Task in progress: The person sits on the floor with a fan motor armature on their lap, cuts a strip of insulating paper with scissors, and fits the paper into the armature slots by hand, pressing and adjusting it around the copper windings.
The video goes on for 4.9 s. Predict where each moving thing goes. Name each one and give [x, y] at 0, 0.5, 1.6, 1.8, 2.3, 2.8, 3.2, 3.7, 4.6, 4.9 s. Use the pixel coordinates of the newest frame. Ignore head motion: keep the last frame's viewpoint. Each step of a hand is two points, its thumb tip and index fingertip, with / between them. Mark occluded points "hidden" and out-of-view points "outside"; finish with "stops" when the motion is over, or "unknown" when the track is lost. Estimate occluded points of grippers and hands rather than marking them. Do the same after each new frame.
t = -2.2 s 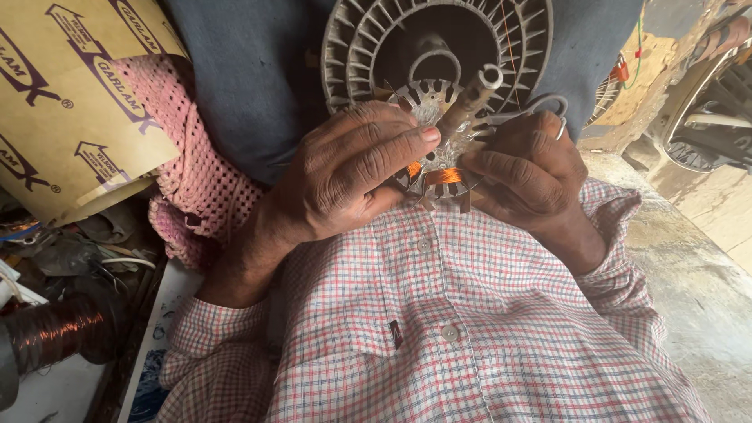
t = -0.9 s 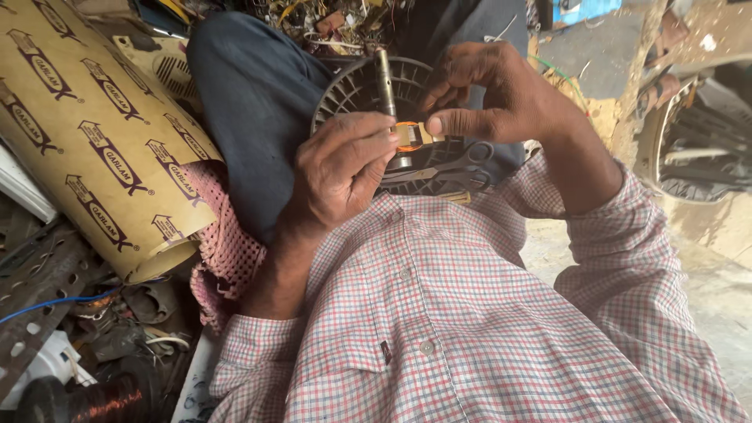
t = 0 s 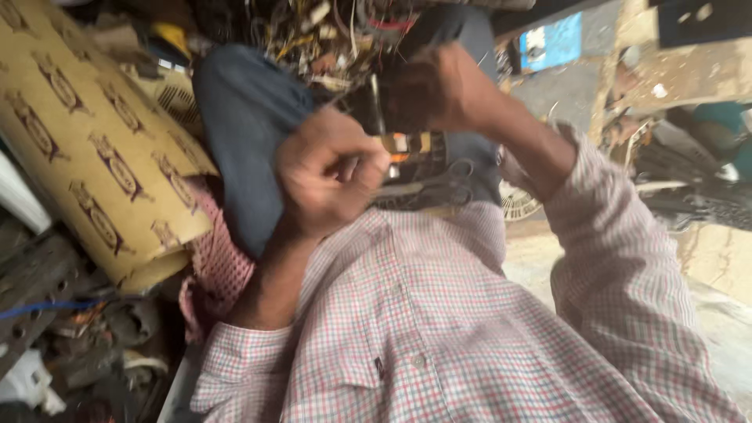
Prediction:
left hand: [374, 157]/[364, 153] [383, 177]/[379, 168] [397, 124]/[394, 125] [379, 168]/[367, 172] [396, 170]/[392, 171] [417, 109]/[409, 99] [409, 106]/[391, 103] [388, 173]/[375, 183] [415, 104]/[410, 95] [383, 179]/[373, 182]
right hand: [410, 103]/[410, 92] [417, 140]/[404, 125] [445, 217]/[427, 205] [396, 103]/[396, 88] [420, 160]/[403, 148] [434, 196]/[429, 195] [445, 60]/[439, 59] [402, 99]/[393, 85] [442, 144]/[445, 141] [404, 128]/[390, 121]

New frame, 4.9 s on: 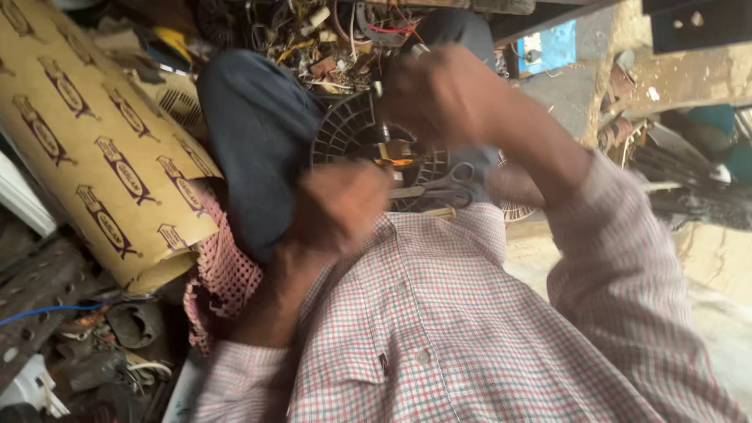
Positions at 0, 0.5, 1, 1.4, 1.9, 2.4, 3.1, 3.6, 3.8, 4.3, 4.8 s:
left hand: [386, 182]/[376, 185] [407, 129]/[406, 122] [416, 130]/[408, 114] [391, 131]/[379, 129] [383, 167]/[366, 179] [398, 177]/[405, 171] [386, 186]/[382, 185] [407, 162]/[407, 150] [380, 154]/[367, 157] [387, 180]/[383, 177] [411, 135]/[406, 126]
right hand: [407, 132]/[392, 125] [430, 203]/[425, 193] [443, 172]/[437, 171] [416, 85]/[417, 73] [409, 116]/[400, 107] [424, 173]/[419, 167] [405, 121]/[402, 112] [433, 189]/[419, 176] [406, 102]/[407, 94] [418, 129]/[407, 122] [447, 210]/[432, 201]

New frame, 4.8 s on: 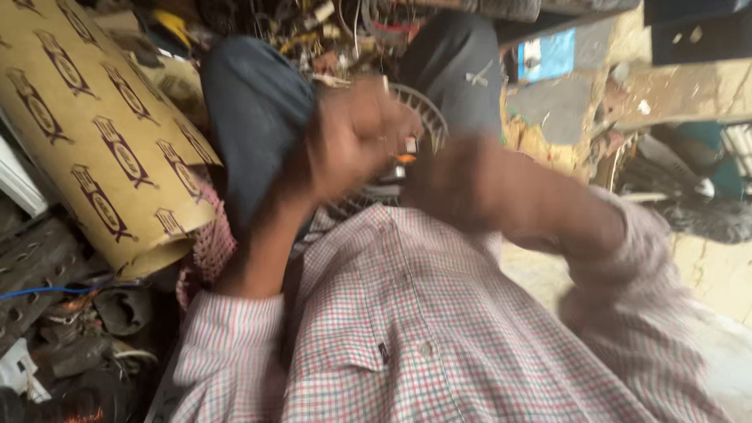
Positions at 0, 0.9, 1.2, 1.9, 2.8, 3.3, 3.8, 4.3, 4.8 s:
left hand: [414, 131]/[409, 122] [399, 118]/[382, 116] [411, 122]/[407, 113] [402, 174]/[403, 165] [423, 106]/[403, 97] [382, 149]/[375, 145] [392, 174]/[376, 173] [403, 152]/[392, 129] [416, 111]/[411, 98]
right hand: [445, 208]/[430, 198] [424, 73]/[424, 71] [433, 213]/[438, 208] [428, 153]/[416, 142] [444, 74]/[450, 67] [406, 91]/[404, 85] [418, 124]/[406, 114] [449, 196]/[423, 185] [439, 184]/[436, 181]

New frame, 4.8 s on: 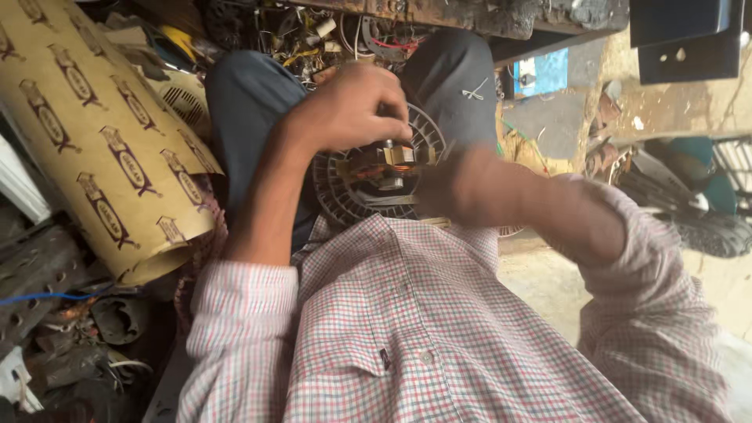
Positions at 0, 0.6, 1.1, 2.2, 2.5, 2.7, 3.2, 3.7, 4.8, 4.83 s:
left hand: [414, 125]/[409, 112] [421, 141]/[416, 125] [426, 115]/[413, 102] [394, 148]/[386, 144] [420, 126]/[418, 118] [380, 171]/[370, 176] [387, 173]/[396, 168] [413, 126]/[407, 115] [422, 124]/[407, 106] [422, 125]/[409, 108]
right hand: [437, 196]/[433, 193] [440, 182]/[443, 176] [451, 95]/[458, 92] [417, 104]/[418, 94] [438, 210]/[424, 199] [408, 120]/[403, 109] [428, 185]/[420, 175] [435, 209]/[427, 201] [452, 125]/[451, 119] [449, 150]/[445, 145]

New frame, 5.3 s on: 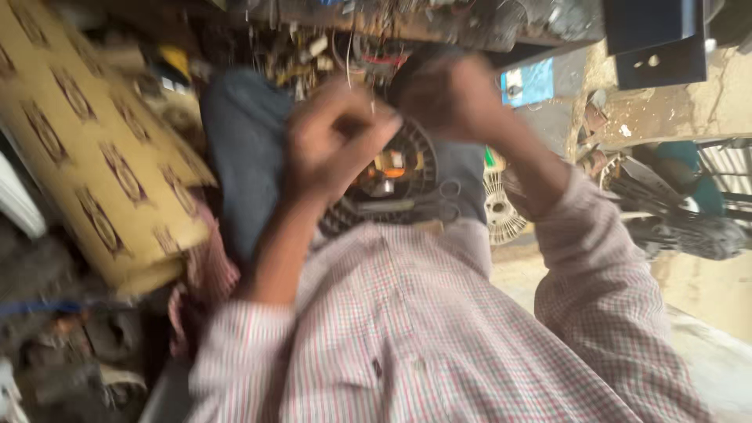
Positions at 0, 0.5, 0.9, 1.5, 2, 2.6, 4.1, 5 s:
left hand: [382, 127]/[369, 127] [381, 191]/[368, 195] [406, 140]/[401, 129] [405, 137]/[394, 121] [371, 179]/[364, 178] [381, 199]/[369, 197] [364, 157]/[355, 128] [397, 148]/[398, 138]
right hand: [409, 105]/[404, 103] [392, 118]/[385, 104] [428, 210]/[418, 205] [442, 134]/[442, 130] [395, 102]/[402, 97] [416, 165]/[404, 151] [426, 123]/[386, 116] [440, 120]/[411, 125]

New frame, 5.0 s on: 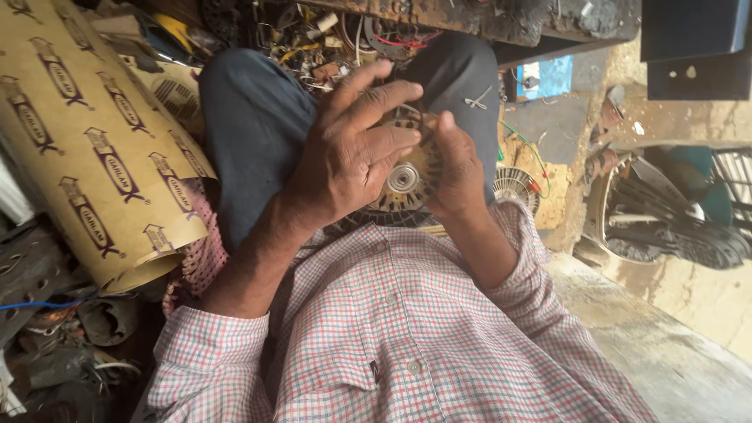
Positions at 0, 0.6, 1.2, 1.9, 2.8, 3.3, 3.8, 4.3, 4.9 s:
fan motor armature with copper windings: [402, 172] [396, 183] [396, 188] [392, 211] [398, 175] [384, 176] stops
left hand: [407, 149]/[409, 139] [400, 174]/[373, 114] [390, 186]/[373, 127] [394, 192]/[395, 173] [368, 196]/[347, 142] [362, 197]/[341, 140] [396, 190]/[391, 179] [317, 148]/[303, 121] [159, 212]/[121, 206]
right hand: [453, 119]/[423, 122] [419, 171]/[410, 149] [440, 167]/[411, 153] [449, 165]/[396, 166] [401, 191]/[403, 161] [381, 201]/[386, 169] [394, 195]/[395, 166] [430, 185]/[435, 125] [443, 204]/[438, 191]

